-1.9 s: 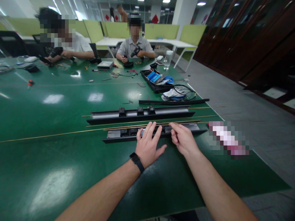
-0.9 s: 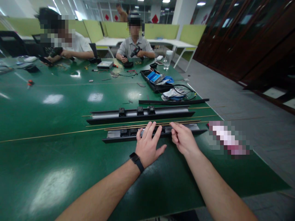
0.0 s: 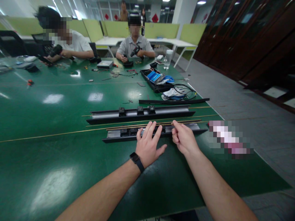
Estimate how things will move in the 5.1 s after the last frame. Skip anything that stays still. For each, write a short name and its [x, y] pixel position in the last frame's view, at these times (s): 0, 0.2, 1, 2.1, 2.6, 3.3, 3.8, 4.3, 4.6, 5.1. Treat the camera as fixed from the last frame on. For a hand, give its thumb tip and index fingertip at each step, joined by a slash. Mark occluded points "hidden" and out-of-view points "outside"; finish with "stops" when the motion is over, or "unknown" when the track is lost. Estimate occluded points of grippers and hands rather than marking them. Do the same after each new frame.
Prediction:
long thin brass rod: [172, 123] [171, 123] [171, 123] [171, 124] [171, 124] [171, 124] [169, 124] [167, 124] [165, 124] [163, 124]

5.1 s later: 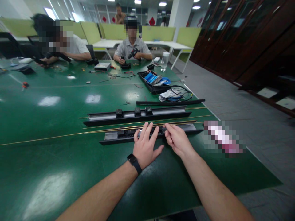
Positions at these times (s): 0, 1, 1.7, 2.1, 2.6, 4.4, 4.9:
long thin brass rod: [160, 125] [155, 126] [148, 127] [144, 127] [140, 127] [133, 128] [133, 128]
right hand: [166, 122]/[166, 126] [170, 121]/[168, 125] [168, 122]/[166, 125] [169, 122]/[168, 125] [169, 122]/[168, 125] [248, 130]/[234, 134] [238, 130]/[231, 136]

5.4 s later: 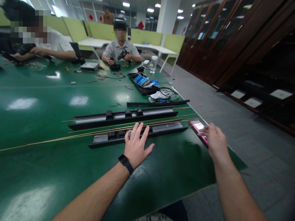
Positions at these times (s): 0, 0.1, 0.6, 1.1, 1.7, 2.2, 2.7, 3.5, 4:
long thin brass rod: [124, 128] [124, 128] [124, 128] [125, 128] [124, 128] [122, 129] [119, 129] [115, 130] [113, 131]

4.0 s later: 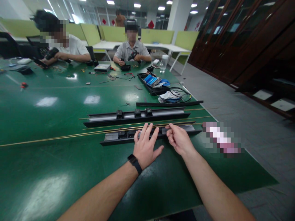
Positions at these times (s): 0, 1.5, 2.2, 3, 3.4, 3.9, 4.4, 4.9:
long thin brass rod: [123, 130] [117, 131] [115, 131] [113, 131] [113, 131] stops

